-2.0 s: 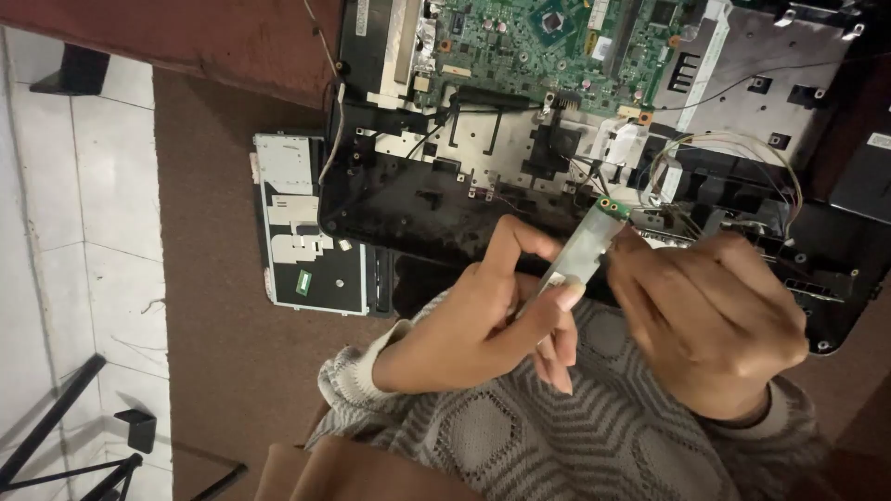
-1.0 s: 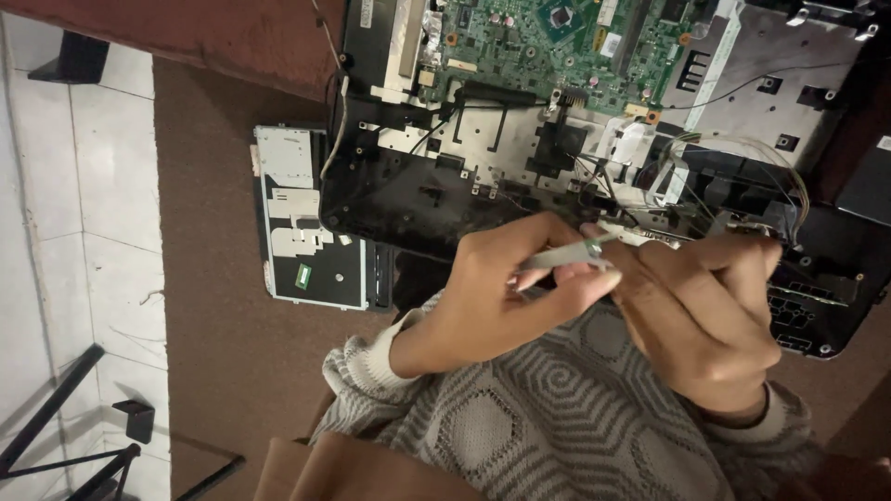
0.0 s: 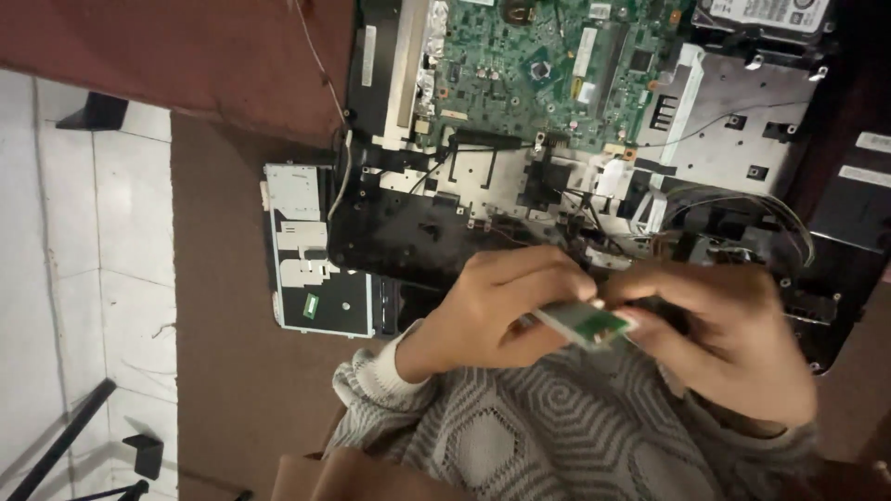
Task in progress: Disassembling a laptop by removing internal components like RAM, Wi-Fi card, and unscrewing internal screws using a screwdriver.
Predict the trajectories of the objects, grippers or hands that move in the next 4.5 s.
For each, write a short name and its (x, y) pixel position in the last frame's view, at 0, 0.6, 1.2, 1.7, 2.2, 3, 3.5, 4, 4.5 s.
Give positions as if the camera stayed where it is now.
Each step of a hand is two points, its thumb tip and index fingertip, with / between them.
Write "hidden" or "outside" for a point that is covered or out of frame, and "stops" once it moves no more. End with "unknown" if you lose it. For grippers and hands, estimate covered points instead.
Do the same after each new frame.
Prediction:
narrow green circuit board in grey sleeve: (582, 323) (583, 283) (583, 295) (590, 297) (593, 319) (623, 239) (633, 231) (620, 235) (621, 235)
multicolored wire bundle with white plug: (752, 198) (758, 193) (748, 197) (742, 194) (745, 186) (772, 180) (778, 176) stops
thin black cable: (434, 170) (434, 170) (434, 170) (434, 170) (434, 170) (436, 152) (425, 164) (428, 169) (435, 161)
left hand: (583, 311)/(588, 296) (567, 300)/(592, 326) (573, 308)/(573, 361) (580, 323)/(554, 364) (602, 341)/(604, 336) (435, 156)/(435, 146) (416, 188)/(424, 195) (438, 184)/(410, 162) (412, 159)/(412, 177)
right hand: (619, 317)/(601, 306) (634, 311)/(630, 298) (617, 314)/(608, 298) (625, 321)/(617, 297) (633, 313)/(635, 291) (664, 266)/(656, 231) (674, 260)/(670, 229) (659, 265)/(652, 227) (659, 262)/(653, 227)

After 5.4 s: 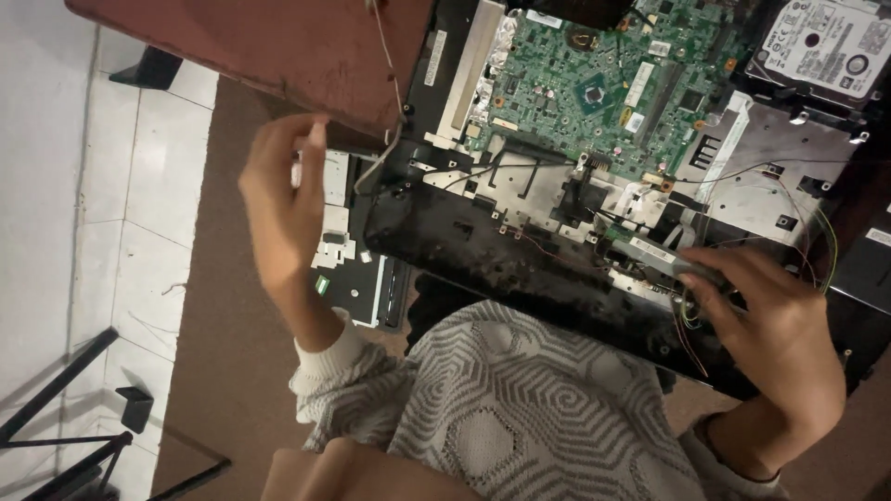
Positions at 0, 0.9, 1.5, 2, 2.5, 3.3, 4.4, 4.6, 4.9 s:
narrow green circuit board in grey sleeve: (654, 253) (652, 253) (655, 298) (658, 317) (656, 313) (670, 307) (669, 273) (666, 265) (637, 250)
multicolored wire bundle with white plug: (816, 216) (814, 220) (822, 228) (837, 221) (843, 225) (838, 226) (831, 225) (829, 221) (812, 212)
left hand: (318, 130)/(329, 126) (361, 160)/(363, 202) (443, 270)/(485, 191) (599, 279)/(618, 277) (639, 288)/(646, 272) (643, 301)/(640, 291) (620, 257)/(627, 248) (618, 257)/(624, 243) (593, 243)/(598, 230)
right hand: (689, 284)/(685, 249) (688, 287)/(685, 251) (717, 301)/(695, 279) (728, 318)/(701, 304) (723, 317)/(699, 298) (729, 304)/(705, 286) (732, 273)/(711, 264) (725, 267)/(708, 254) (696, 251)/(674, 243)

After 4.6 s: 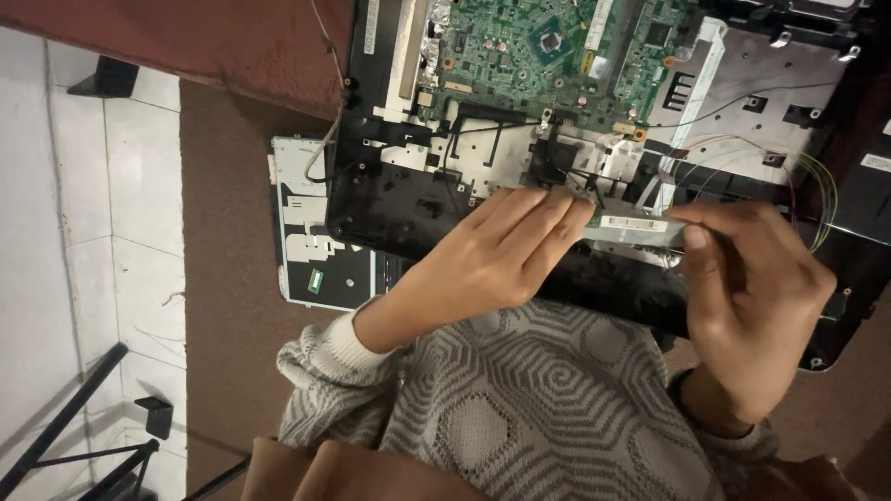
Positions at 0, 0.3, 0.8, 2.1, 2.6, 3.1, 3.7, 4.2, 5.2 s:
narrow green circuit board in grey sleeve: (629, 225) (597, 211) (511, 189) (522, 199) (535, 200) (538, 199) (538, 202) (532, 201) (548, 203)
left hand: (579, 222)/(581, 207) (552, 210)/(554, 195) (478, 166)/(467, 167) (497, 206)/(518, 188) (489, 193)/(536, 193) (477, 189)/(539, 186) (486, 190)/(541, 189) (491, 206)/(537, 201) (514, 198)/(538, 197)
right hand: (692, 221)/(676, 208) (662, 207)/(639, 200) (540, 208)/(541, 176) (537, 218)/(552, 169) (679, 205)/(696, 179) (677, 202)/(682, 183) (590, 246)/(592, 202) (557, 252)/(561, 209) (576, 268)/(585, 224)

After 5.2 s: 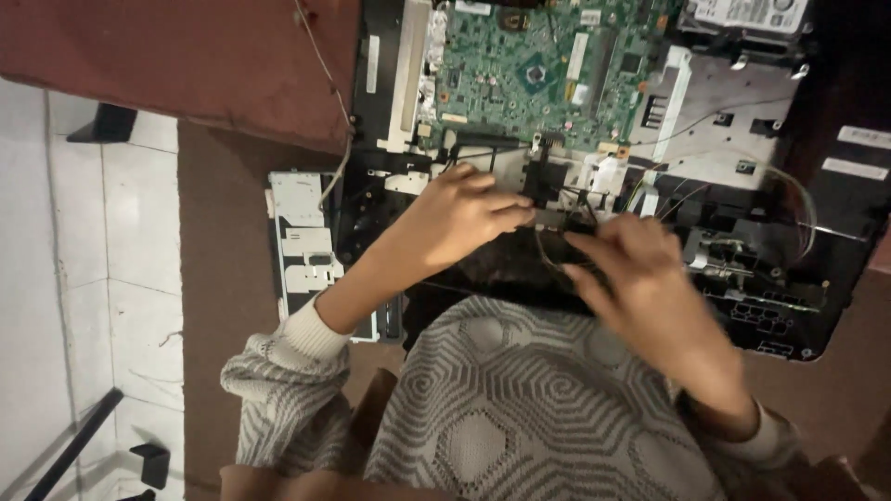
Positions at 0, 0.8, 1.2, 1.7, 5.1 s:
narrow green circuit board in grey sleeve: (537, 218) (564, 220) (559, 219) (536, 211) (556, 202)
orange-handled screwdriver: hidden outside outside outside (767, 271)
left hand: (506, 217)/(528, 214) (558, 231)/(568, 205) (541, 226)/(564, 208) (679, 358)/(706, 329) (526, 213)/(555, 199)
right hand: (569, 277)/(573, 236) outside outside (673, 345)/(669, 340) outside

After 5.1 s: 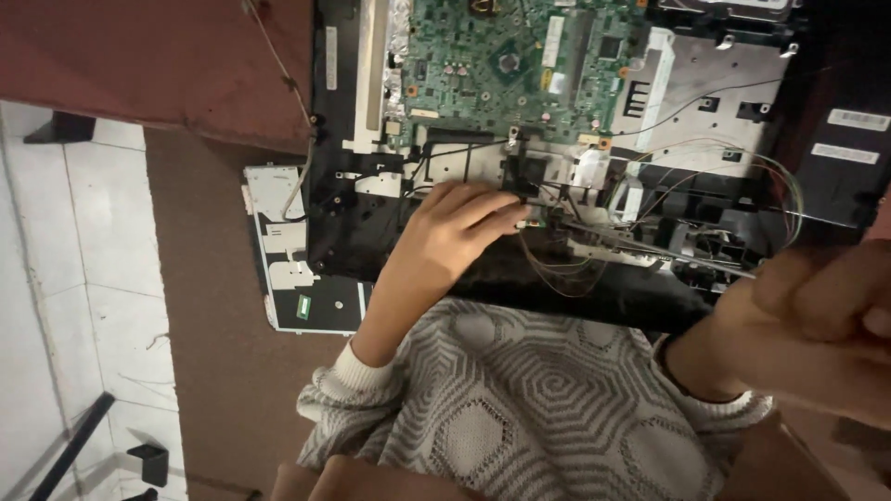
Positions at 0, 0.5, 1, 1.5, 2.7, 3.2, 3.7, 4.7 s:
narrow green circuit board in grey sleeve: (526, 216) (527, 215) (526, 219) (525, 218) (532, 217) (501, 215) (470, 213) (470, 213)
orange-handled screwdriver: (745, 274) (778, 265) (778, 270) (760, 261) (693, 244) (660, 195) (653, 182) (633, 229)
left hand: (497, 225)/(526, 211) (489, 229)/(535, 216) (487, 230)/(535, 218) (495, 229)/(536, 217) (518, 233)/(542, 215) (521, 246)/(531, 223) (568, 228)/(581, 221) (566, 249)/(593, 235)
right hand: outside/(876, 348) outside/(855, 341) (889, 300)/(849, 336) (865, 289)/(854, 318) (767, 311)/(686, 203) (656, 221)/(647, 174) unknown

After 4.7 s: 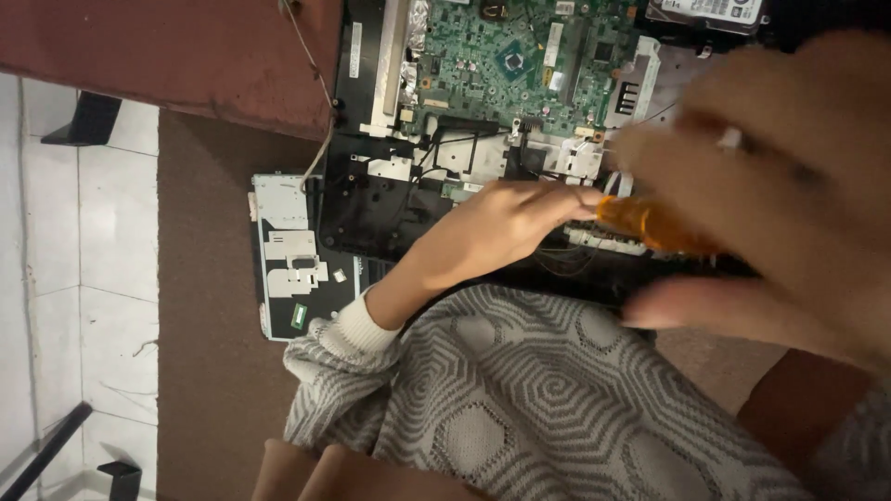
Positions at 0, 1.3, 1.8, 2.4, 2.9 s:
orange-handled screwdriver: (626, 214) hidden hidden outside hidden
left hand: (564, 218)/(590, 201) (590, 237)/(597, 222) (621, 244)/(659, 204) (588, 231)/(620, 218) (628, 266)/(662, 246)
right hand: (632, 331)/(663, 152) (574, 262)/(672, 295) outside outside (876, 140)/(878, 180)

